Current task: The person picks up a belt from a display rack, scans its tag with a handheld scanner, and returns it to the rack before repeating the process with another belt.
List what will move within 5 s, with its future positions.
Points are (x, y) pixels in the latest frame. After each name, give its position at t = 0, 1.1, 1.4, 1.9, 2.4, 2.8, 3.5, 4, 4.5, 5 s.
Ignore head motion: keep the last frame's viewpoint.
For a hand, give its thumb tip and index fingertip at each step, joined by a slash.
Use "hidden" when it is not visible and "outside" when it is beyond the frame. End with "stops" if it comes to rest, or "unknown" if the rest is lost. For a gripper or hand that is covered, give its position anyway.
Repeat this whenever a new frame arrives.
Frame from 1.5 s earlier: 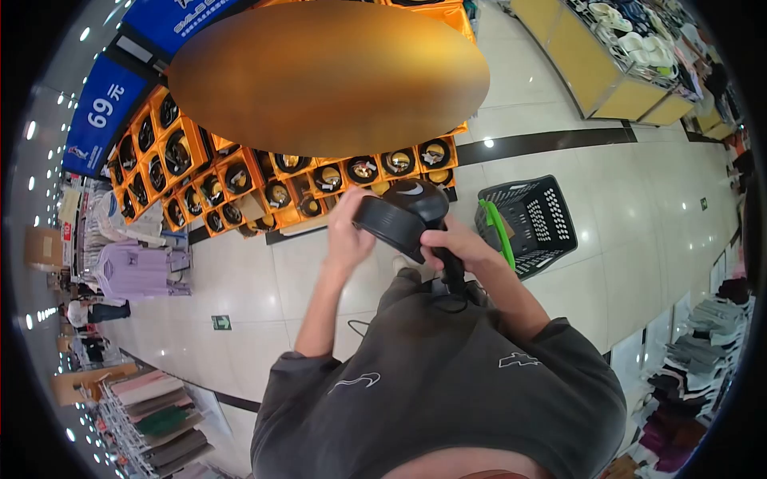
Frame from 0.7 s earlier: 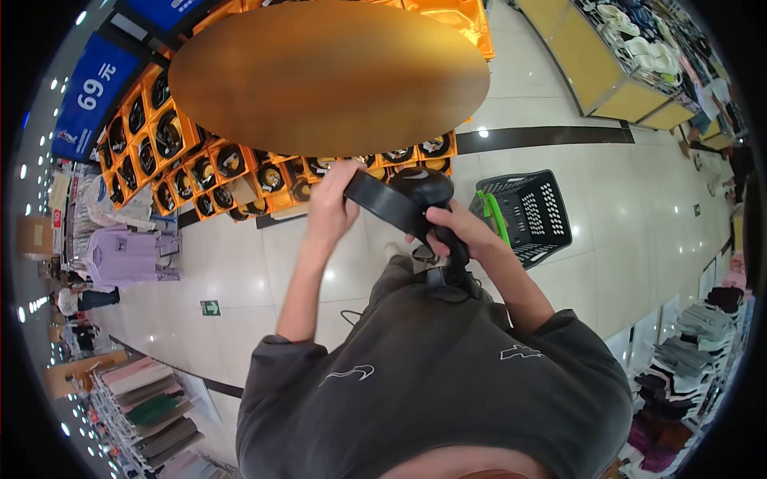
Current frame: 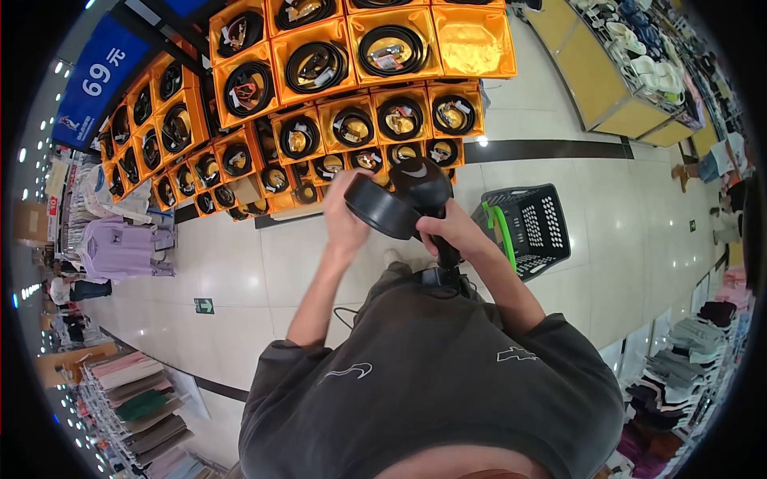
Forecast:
black handheld barcode scanner: (422, 186) (375, 176) (371, 169) (341, 159) (341, 144) (333, 148) (346, 174) (358, 135) (334, 148) (357, 138)
coiled black leather belt: (382, 208) (346, 216) (342, 214) (324, 205) (336, 189) (315, 190) (275, 158) (298, 173) (295, 182) (317, 192)
left hand: (373, 186)/(369, 176) (348, 163)/(335, 170) (339, 163)/(323, 164) (319, 170)/(300, 161) (325, 192)/(337, 175) (319, 186)/(325, 177) (240, 158)/(259, 143) (281, 174)/(279, 165) (296, 179)/(295, 175) (326, 197)/(327, 191)
right hand: (414, 219)/(408, 210) (353, 203)/(351, 179) (350, 209)/(348, 180) (326, 198)/(328, 172) (320, 182)/(322, 163) (310, 170)/(314, 154) (336, 188)/(330, 188) (349, 166)/(347, 150) (326, 189)/(328, 166) (332, 186)/(335, 153)

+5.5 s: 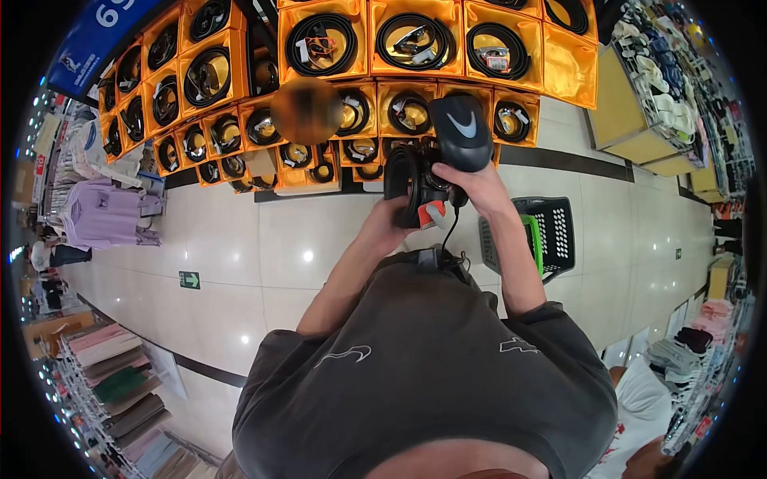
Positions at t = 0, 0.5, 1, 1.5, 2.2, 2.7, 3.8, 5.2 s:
black handheld barcode scanner: (461, 132) (482, 151) (459, 214) (578, 158) (610, 66) (608, 83) (566, 125) (454, 188)
coiled black leather belt: (407, 186) (391, 164) (407, 156) (501, 132) (568, 74) stops
left hand: (404, 195)/(423, 193) (389, 176)/(401, 172) (412, 165)/(427, 156) (517, 141)/(518, 140) (572, 55)/(567, 41) (559, 63)/(567, 36) (567, 175)/(562, 155) (486, 199)/(474, 187)
right hand: (433, 169)/(438, 156) (451, 181)/(460, 176) (439, 247)/(447, 225) (540, 153)/(566, 135) (596, 75)/(599, 64) (600, 91)/(611, 75) (568, 163)/(567, 101) (482, 365)/(483, 365)

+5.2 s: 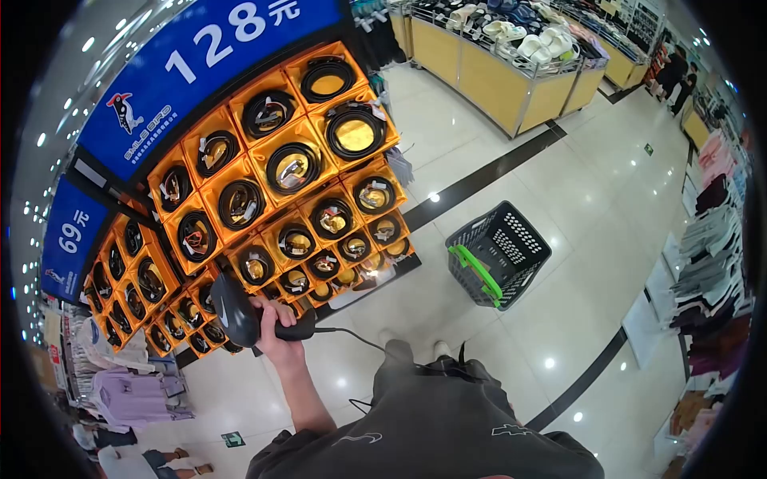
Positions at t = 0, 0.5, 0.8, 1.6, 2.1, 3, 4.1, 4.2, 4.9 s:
black handheld barcode scanner: (237, 311) (417, 321) (474, 319) (465, 267) (459, 271) (430, 234) (296, 266) (307, 289) (309, 331)
coiled black leather belt: (292, 168) (292, 168) (292, 168) (292, 168) (292, 168) (297, 160) (249, 308) (243, 335) (246, 392)
left hand: (268, 305)/(258, 302) (450, 331)/(438, 318) (489, 346)/(472, 322) (342, 337)/(340, 329) (295, 265)/(295, 257) (284, 151)/(281, 141) (229, 315)/(230, 299) (226, 331)/(224, 320) (235, 385)/(239, 381)
right hand: (496, 403)/(500, 401) (508, 362)/(511, 331) (459, 345)/(459, 328) (472, 287)/(482, 271) (464, 291)/(471, 280) (424, 244)/(433, 226) (278, 300)/(264, 280) (295, 322)/(281, 309) (301, 367)/(286, 347)

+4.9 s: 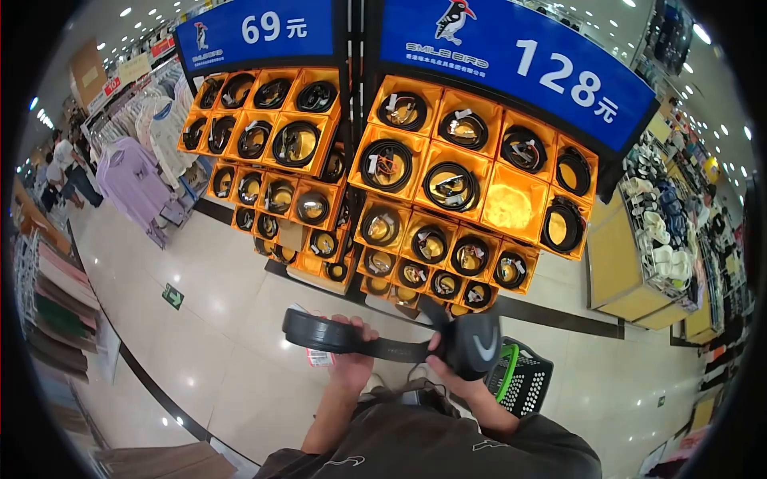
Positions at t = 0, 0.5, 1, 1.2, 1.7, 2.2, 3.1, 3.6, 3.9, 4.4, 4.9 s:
black handheld barcode scanner: (471, 345) (417, 366) (394, 348) (395, 339) (444, 314) (433, 342) (411, 341) (407, 341) (449, 327) (469, 329) (462, 333)
coiled black leather belt: (330, 334) (340, 334) (342, 321) (340, 320) (381, 344) (375, 346) (361, 348) (359, 346) (389, 325) (405, 324) (398, 326)
left hand: (332, 322)/(342, 323) (355, 319)/(368, 328) (361, 335)/(362, 324) (354, 334)/(355, 326) (369, 364)/(349, 329) (350, 338)/(357, 323) (355, 334)/(345, 321) (354, 339)/(346, 319) (362, 346)/(359, 332) (421, 370)/(426, 383) (401, 350)/(409, 348)
right hand: (426, 363)/(435, 340) (429, 383)/(426, 356) (397, 378)/(393, 344) (378, 363)/(386, 337) (418, 342)/(425, 324) (396, 372)/(416, 333) (384, 364)/(398, 340) (380, 371)/(397, 340) (408, 339)/(423, 315) (420, 344)/(435, 322) (415, 354)/(432, 325)

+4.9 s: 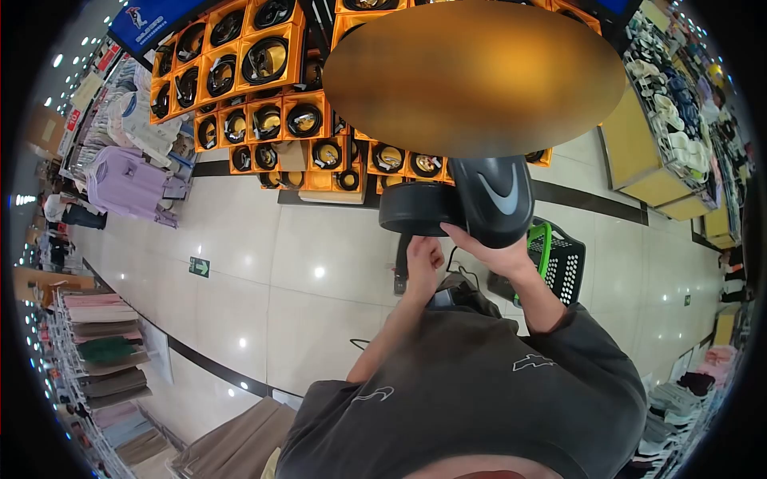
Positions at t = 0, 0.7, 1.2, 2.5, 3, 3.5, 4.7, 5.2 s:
black handheld barcode scanner: (494, 198) (437, 213) (432, 219) (453, 187) (454, 196) (475, 204) (529, 238) (544, 234)
coiled black leather belt: (419, 208) (384, 240) (389, 259) (398, 199) (412, 219) (386, 211) (421, 175) (465, 72)
left hand: (429, 238)/(437, 234) (399, 242)/(389, 209) (373, 272)/(376, 259) (400, 254)/(410, 247) (396, 218)/(371, 185) (381, 227)/(328, 183) (434, 161)/(431, 116) (524, 45)/(517, 26)
right hand: (444, 232)/(457, 193) (426, 254)/(426, 221) (418, 253)/(426, 227) (404, 210)/(415, 194) (420, 232)/(419, 212) (448, 232)/(452, 221) (524, 255)/(534, 246) (540, 247)/(551, 242)

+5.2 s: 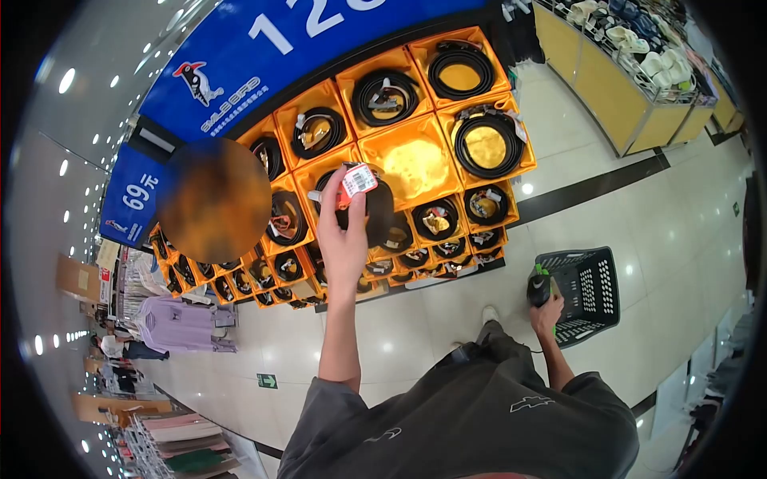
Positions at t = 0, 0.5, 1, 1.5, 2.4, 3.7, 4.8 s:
black handheld barcode scanner: (538, 289) (532, 291) (531, 293) (532, 295) (534, 291) (527, 279) (511, 272)
coiled black leather belt: (360, 210) (404, 166) (409, 169) (413, 175) stops
left hand: (358, 194)/(344, 171) (428, 153)/(428, 128) (438, 172)/(432, 138) (454, 315)/(461, 298) (411, 389)/(404, 392) (381, 362)/(379, 362) (371, 361)/(367, 361)
right hand: (536, 304)/(548, 294) (533, 307)/(541, 300) (532, 310)/(541, 299) (532, 312)/(542, 301) (529, 310)/(541, 296) (521, 294)/(532, 288) (506, 286)/(517, 283)

